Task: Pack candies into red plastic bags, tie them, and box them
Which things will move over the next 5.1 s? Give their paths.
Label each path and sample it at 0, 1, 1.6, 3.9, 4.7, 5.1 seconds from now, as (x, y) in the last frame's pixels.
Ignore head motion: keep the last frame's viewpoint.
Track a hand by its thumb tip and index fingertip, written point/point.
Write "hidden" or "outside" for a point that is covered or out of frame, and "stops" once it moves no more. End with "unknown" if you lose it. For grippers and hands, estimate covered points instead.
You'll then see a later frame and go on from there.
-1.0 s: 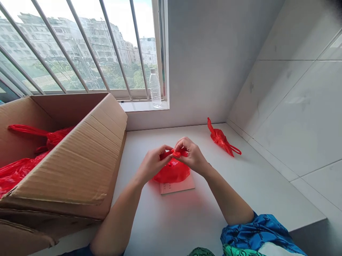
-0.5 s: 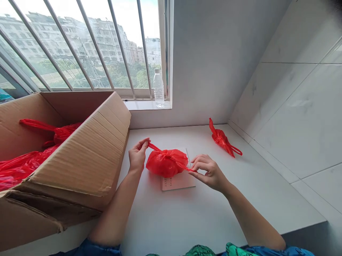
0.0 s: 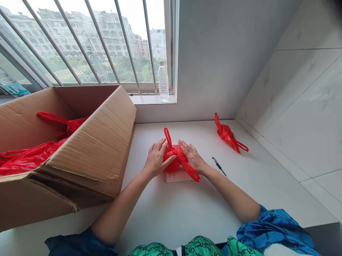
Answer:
red plastic bag of candies: (174, 158) (172, 162) (177, 198) hidden hidden hidden
red plastic bag of candies: (228, 136) (228, 136) (228, 136) (195, 128) (176, 158) (182, 162)
left hand: (172, 155)/(168, 143) (170, 157)/(167, 155) (182, 195)/(178, 181) (150, 172)/(162, 170) (158, 150)/(159, 151) (177, 156)/(178, 158)
right hand: (178, 165)/(179, 143) (176, 157)/(176, 151) (188, 179)/(185, 181) (209, 125)/(204, 125) (200, 155)/(199, 157) (189, 157)/(188, 160)

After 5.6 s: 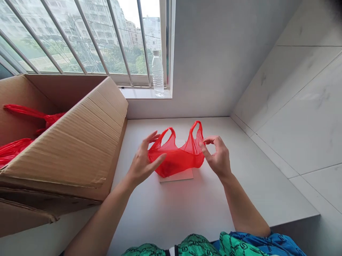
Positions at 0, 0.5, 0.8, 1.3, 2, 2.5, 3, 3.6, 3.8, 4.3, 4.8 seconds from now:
dark red candy with round emblem: hidden hidden hidden hidden hidden hidden (166, 151) (176, 147) hidden hidden hidden
red candy with white label: hidden hidden hidden hidden hidden (166, 161) (166, 161) (166, 161) (166, 161) (169, 149) (168, 149)
left hand: (163, 153)/(159, 135) (167, 173)/(168, 178) (173, 168)/(167, 173) (164, 171)/(167, 153) (169, 162)/(168, 156) (163, 155)/(164, 156) (162, 152)/(164, 156) (168, 164)/(168, 157) (167, 166)/(168, 155) (164, 155)/(164, 148) (162, 153)/(164, 158)
right hand: (201, 145)/(203, 145) (183, 161)/(183, 156) (181, 171)/(183, 144) (177, 161)/(175, 151) (179, 154)/(175, 150) (181, 158)/(179, 156) (173, 147)/(172, 149) (181, 145)/(180, 146) (179, 148)/(178, 146) (173, 149)/(169, 151) (173, 150)/(169, 151)

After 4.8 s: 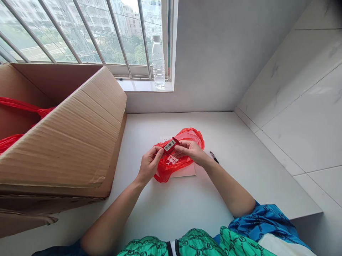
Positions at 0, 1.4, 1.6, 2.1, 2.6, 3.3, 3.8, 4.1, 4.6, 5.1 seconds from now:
red and white patterned candy: (173, 159) (164, 150) (170, 150) (173, 150) (173, 151) (174, 152) (175, 160) stops
left hand: (163, 150)/(165, 155) (165, 150)/(160, 149) (167, 151)/(165, 153) (170, 155)/(168, 157) (171, 155)/(169, 161) (166, 156)/(165, 156) (174, 165)/(177, 156) (173, 165)/(176, 156) (168, 154)/(168, 145) (168, 156)/(168, 148)
right hand: (175, 147)/(171, 147) (173, 149)/(172, 153) (174, 146)/(176, 152) (174, 147)/(171, 150) (174, 148)/(173, 154) (184, 148)/(180, 148) (190, 147)/(185, 146) (182, 147)/(184, 147) (175, 147)/(173, 148) (175, 145)/(177, 151)

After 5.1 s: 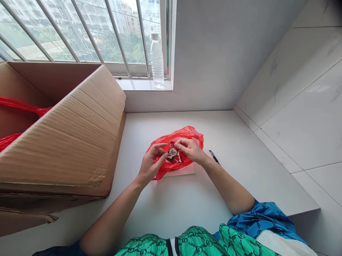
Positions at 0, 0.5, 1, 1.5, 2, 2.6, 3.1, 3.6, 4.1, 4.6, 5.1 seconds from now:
red plastic bag of candies: (175, 152) (175, 152) (175, 152) (175, 152) (173, 153) (179, 152) (194, 173) (187, 156) (173, 162) (166, 168) (160, 164)
left hand: (168, 155)/(167, 147) (167, 153)/(166, 144) (169, 154)/(165, 142) (164, 153)/(162, 140) (154, 175)/(148, 181) (136, 112)/(123, 94) (152, 193)/(150, 143) (179, 155)/(179, 140) (178, 142)/(180, 142) (171, 139)/(179, 136) (146, 138)/(146, 135)
right hand: (175, 144)/(176, 150) (173, 147)/(171, 148) (172, 150)/(169, 150) (176, 147)/(173, 142) (196, 139)/(200, 135) (247, 104)/(231, 106) (234, 118)/(232, 93) (217, 121)/(240, 90) (183, 124)/(168, 126) (176, 144)/(179, 145) (194, 164)/(202, 173)

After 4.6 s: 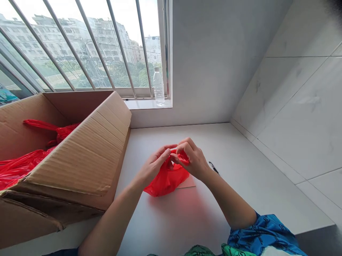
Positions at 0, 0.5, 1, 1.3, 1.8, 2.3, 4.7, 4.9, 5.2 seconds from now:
red plastic bag of candies: (167, 176) (162, 174) (163, 178) (166, 183) (167, 190) (169, 187) outside outside hidden
left hand: (171, 150)/(178, 147) (150, 150)/(150, 148) (141, 155)/(140, 154) (145, 173)/(144, 163) (166, 188)/(164, 169) (167, 185)/(165, 169) outside unknown
right hand: (175, 154)/(178, 155) (193, 173)/(201, 182) (193, 179)/(201, 190) (200, 180)/(198, 171) (166, 192)/(162, 167) (165, 191)/(164, 168) unknown

